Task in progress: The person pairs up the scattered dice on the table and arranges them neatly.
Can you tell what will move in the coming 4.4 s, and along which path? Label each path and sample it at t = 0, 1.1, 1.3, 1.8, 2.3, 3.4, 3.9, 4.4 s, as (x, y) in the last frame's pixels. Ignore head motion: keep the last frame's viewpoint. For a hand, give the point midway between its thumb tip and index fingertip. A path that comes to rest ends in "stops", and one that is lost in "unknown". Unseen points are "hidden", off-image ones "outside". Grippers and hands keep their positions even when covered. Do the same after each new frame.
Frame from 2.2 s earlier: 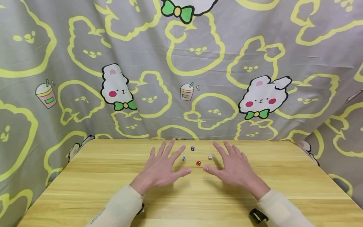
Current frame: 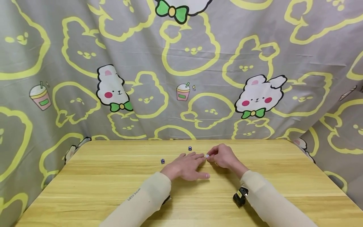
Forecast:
white die: (207, 156) (203, 161) (201, 164) (196, 172) (192, 180) (187, 203) stops
left hand: (209, 168) (201, 172) (199, 173) (194, 179) (194, 189) (186, 207) stops
right hand: (208, 159) (203, 164) (202, 167) (197, 176) (193, 185) (189, 208) stops

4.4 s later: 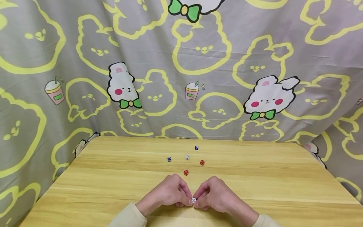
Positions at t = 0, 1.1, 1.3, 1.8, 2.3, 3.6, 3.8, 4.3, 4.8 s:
right hand: (195, 206) (195, 207) (195, 207) (197, 197) (197, 168) (193, 156) (193, 157) (191, 161) (191, 163)

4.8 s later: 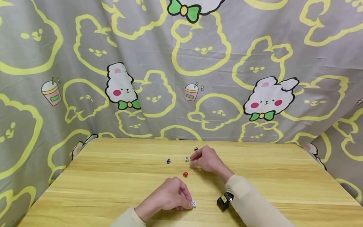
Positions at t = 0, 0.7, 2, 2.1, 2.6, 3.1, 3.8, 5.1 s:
white die: (187, 159) (187, 159) (191, 158) (192, 158) (196, 160) (198, 169) (200, 194) (198, 202)
right hand: (190, 164) (188, 163) (190, 160) (192, 160) (196, 163) (198, 173) (201, 199) (198, 208)

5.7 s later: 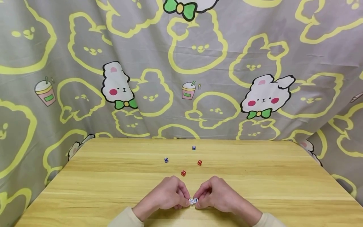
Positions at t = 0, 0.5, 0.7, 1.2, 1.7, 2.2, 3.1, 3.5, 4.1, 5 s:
left hand: (189, 206) (189, 205) (190, 206) (190, 206) (190, 205) (186, 197) (169, 164) (164, 158) (164, 158) (166, 161)

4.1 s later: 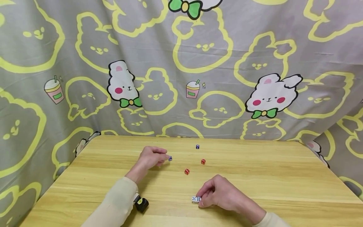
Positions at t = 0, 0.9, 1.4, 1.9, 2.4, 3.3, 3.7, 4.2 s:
blue die: (170, 158) (170, 158) (170, 157) (170, 158) (171, 160) (174, 161) (178, 164) (185, 172)
left hand: (168, 156) (169, 160) (170, 160) (169, 161) (171, 162) (173, 165) (178, 168) (185, 176)

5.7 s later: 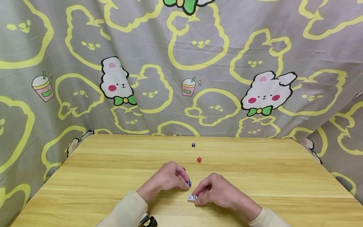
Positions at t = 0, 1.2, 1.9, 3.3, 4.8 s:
right hand: (195, 203) (195, 203) (194, 196) (197, 147) (194, 147)

